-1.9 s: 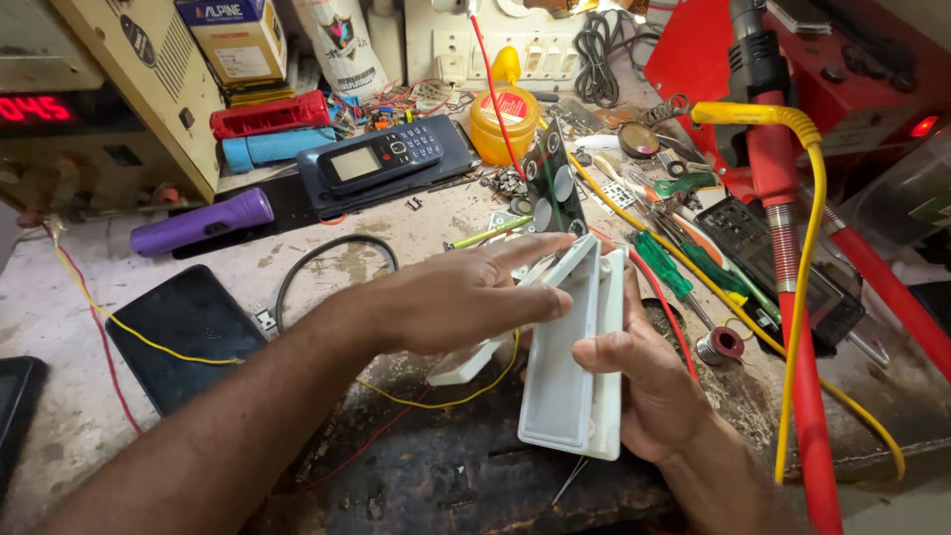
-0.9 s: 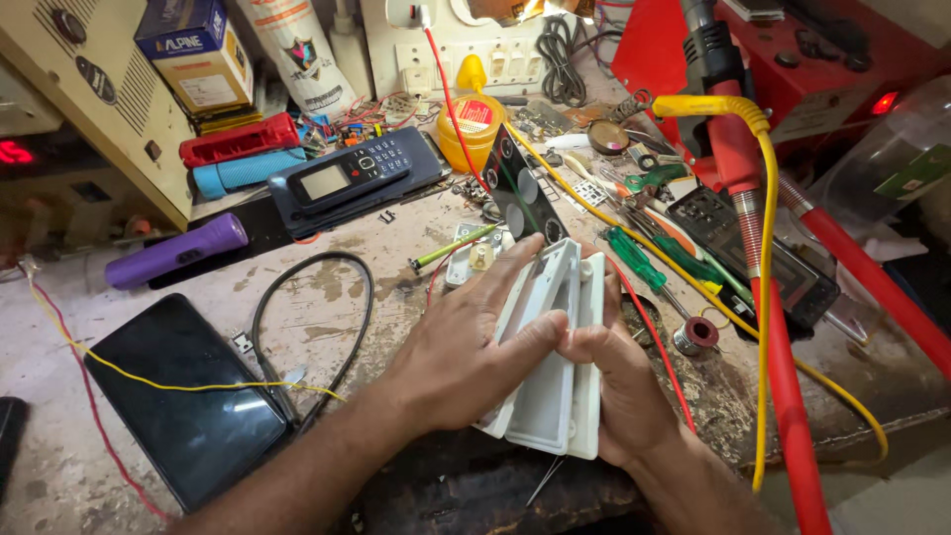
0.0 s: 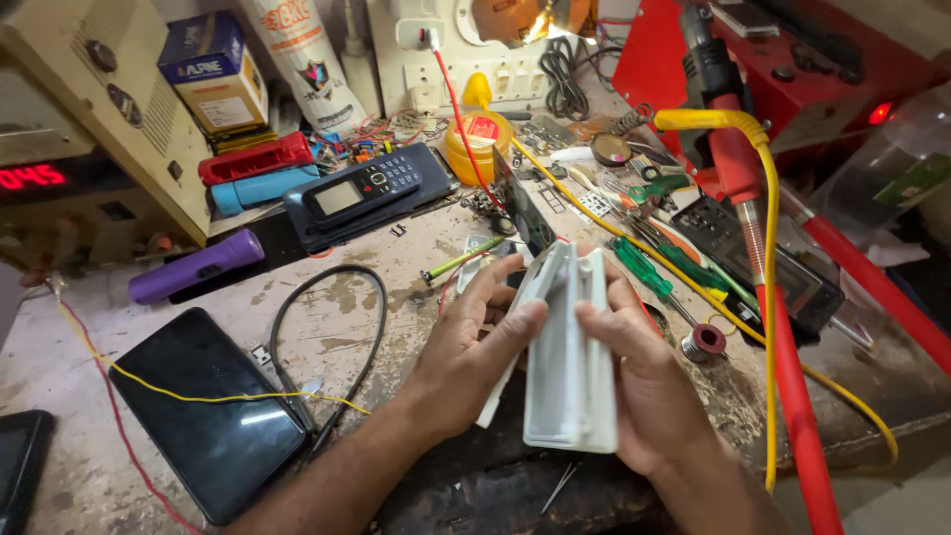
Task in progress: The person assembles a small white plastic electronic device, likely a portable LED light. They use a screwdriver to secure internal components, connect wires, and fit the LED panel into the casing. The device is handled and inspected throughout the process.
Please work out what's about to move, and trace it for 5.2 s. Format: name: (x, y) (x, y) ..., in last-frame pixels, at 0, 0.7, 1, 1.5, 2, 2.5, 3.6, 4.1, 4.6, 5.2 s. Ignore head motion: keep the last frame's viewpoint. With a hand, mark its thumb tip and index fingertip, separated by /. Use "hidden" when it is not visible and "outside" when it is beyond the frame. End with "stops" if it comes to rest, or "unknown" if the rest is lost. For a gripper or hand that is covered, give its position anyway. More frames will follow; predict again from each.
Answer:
white hinged plastic casing: (569, 351) (503, 418) (499, 440) (510, 459) (505, 462) (480, 454) (480, 454) (480, 454) (468, 400) (412, 363)
white LED panel: (496, 389) (524, 332) (529, 352) (545, 358) (559, 390) (494, 371) (469, 353) (506, 301) (606, 269) (537, 322)
black solar panel with suction cups: (523, 205) (541, 233) (550, 254) (553, 258) (513, 346) (523, 339) (522, 347) (529, 292) (564, 310) (606, 332)
left hand: (540, 312)/(523, 260) (542, 367)/(497, 259) (528, 401)/(493, 275) (562, 411)/(481, 258) (557, 419)/(463, 232) (526, 407)/(466, 181) (512, 380)/(500, 120) outside/(422, 325) (480, 492)/(421, 315) (435, 444)/(439, 249)
right hand: (586, 307)/(573, 249) (586, 355)/(571, 316) (578, 278)/(588, 242) (578, 314)/(598, 282) (569, 414)/(572, 349) (567, 408)/(533, 307) (538, 414)/(504, 282) (558, 389)/(528, 273) (608, 373)/(566, 258) (609, 354)/(584, 282)

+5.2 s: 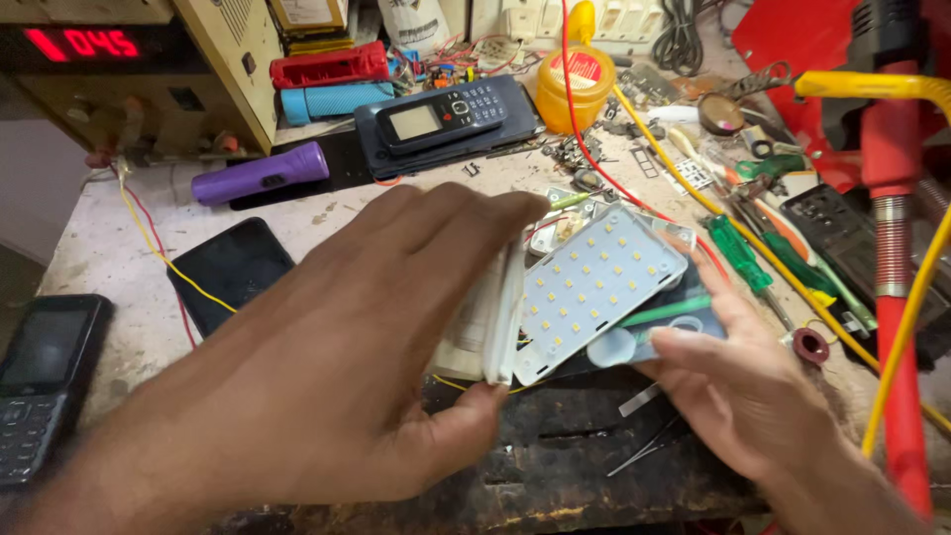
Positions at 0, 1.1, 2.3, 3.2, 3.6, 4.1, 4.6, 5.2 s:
white hinged plastic casing: (490, 315) (479, 287) (486, 308) (491, 285) (494, 292) (470, 295) (482, 297) (468, 290)
white LED panel: (591, 291) (575, 280) (578, 319) (570, 362) (565, 367) (564, 378) (548, 392) (559, 383)
left hand: (489, 400)/(530, 194) (479, 378)/(520, 192) (473, 392)/(563, 205) (490, 380)/(540, 178) (497, 386)/(524, 168) (516, 413)/(462, 154) (522, 426)/(472, 163) (518, 416)/(469, 153)
right hand: (666, 338)/(650, 258) (526, 352)/(524, 331) (576, 375)/(581, 279) (572, 430)/(569, 311) (551, 425)/(546, 329) (547, 376)/(543, 344) (536, 367)/(539, 344) (538, 366)/(543, 345)

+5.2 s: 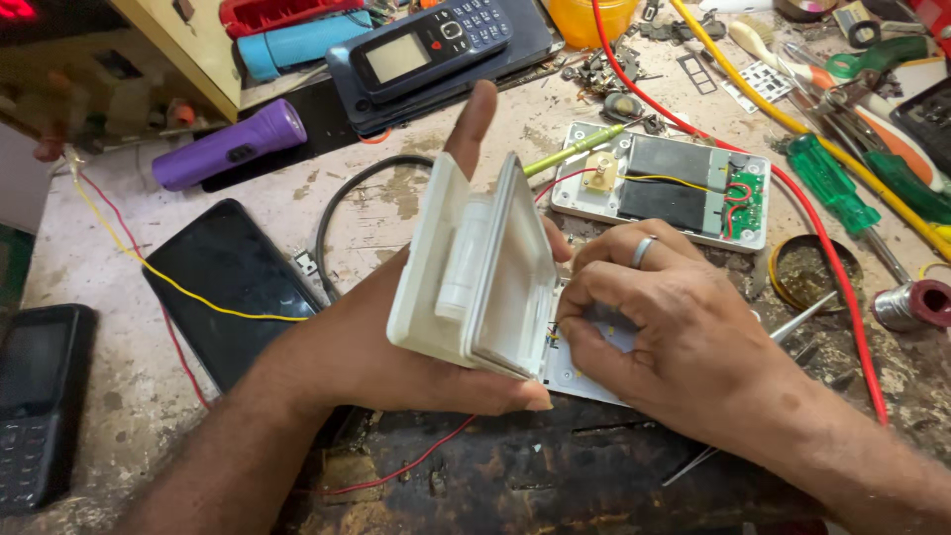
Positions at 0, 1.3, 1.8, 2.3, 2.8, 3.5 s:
white hinged plastic casing: (475, 270) (498, 269) (498, 267) (507, 245) (498, 249) (515, 258)
white LED panel: (597, 354) (586, 362) (584, 357) (603, 344) (617, 336) (610, 341)
left hand: (548, 404)/(468, 94) (540, 391)/(514, 110) (528, 393)/(526, 152) (552, 372)/(526, 131) (538, 380)/(555, 196) (555, 395)/(521, 137)
right hand: (572, 336)/(577, 312) (569, 322)/(572, 289) (571, 325)/(573, 301) (577, 315)/(585, 289) (607, 312)/(607, 284) (584, 327)/(593, 301)

